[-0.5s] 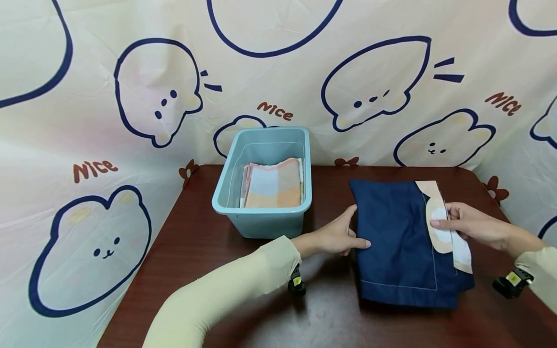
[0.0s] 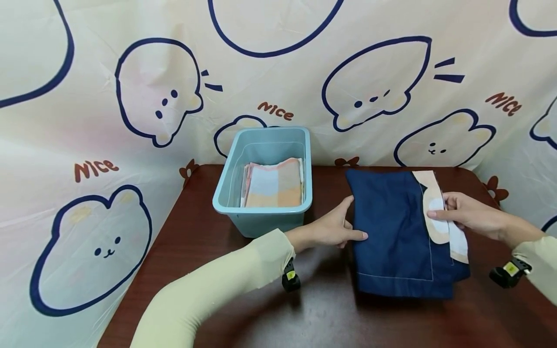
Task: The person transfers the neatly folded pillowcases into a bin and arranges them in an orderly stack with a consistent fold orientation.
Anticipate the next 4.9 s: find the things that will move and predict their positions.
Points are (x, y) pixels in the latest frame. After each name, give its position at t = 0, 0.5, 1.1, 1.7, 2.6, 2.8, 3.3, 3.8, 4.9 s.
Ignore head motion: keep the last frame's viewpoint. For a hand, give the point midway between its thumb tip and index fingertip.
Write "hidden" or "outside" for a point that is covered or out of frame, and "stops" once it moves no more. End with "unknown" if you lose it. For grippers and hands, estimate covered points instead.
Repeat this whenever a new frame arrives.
folded navy blue pillowcase: (405, 232) (401, 223) (393, 212) (378, 200) (353, 189) (347, 188) (329, 182) (311, 173) (275, 155)
left hand: (358, 213) (354, 204) (346, 192) (331, 180) (304, 167) (298, 165) (283, 159) (265, 150) (232, 134)
right hand: (425, 216) (419, 204) (410, 191) (397, 181) (374, 170) (369, 169) (353, 161) (338, 154) (296, 137)

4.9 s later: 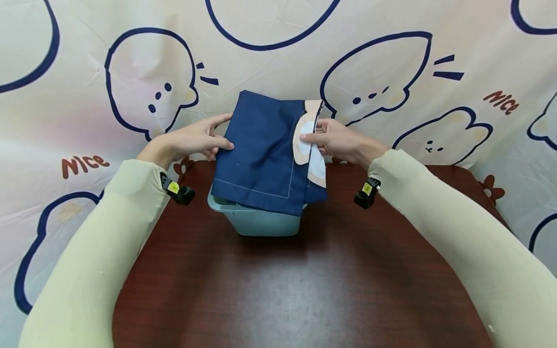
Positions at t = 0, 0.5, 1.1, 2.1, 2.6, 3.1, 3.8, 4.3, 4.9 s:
folded navy blue pillowcase: (272, 152) (258, 144) (259, 150) (260, 158) (262, 163) (263, 166) (263, 167) stops
left hand: (229, 129) (220, 120) (223, 122) (228, 139) (231, 146) (233, 152) (234, 158) (234, 164) (234, 167)
right hand: (294, 134) (280, 134) (279, 141) (279, 147) (285, 153) (282, 154) (280, 148) stops

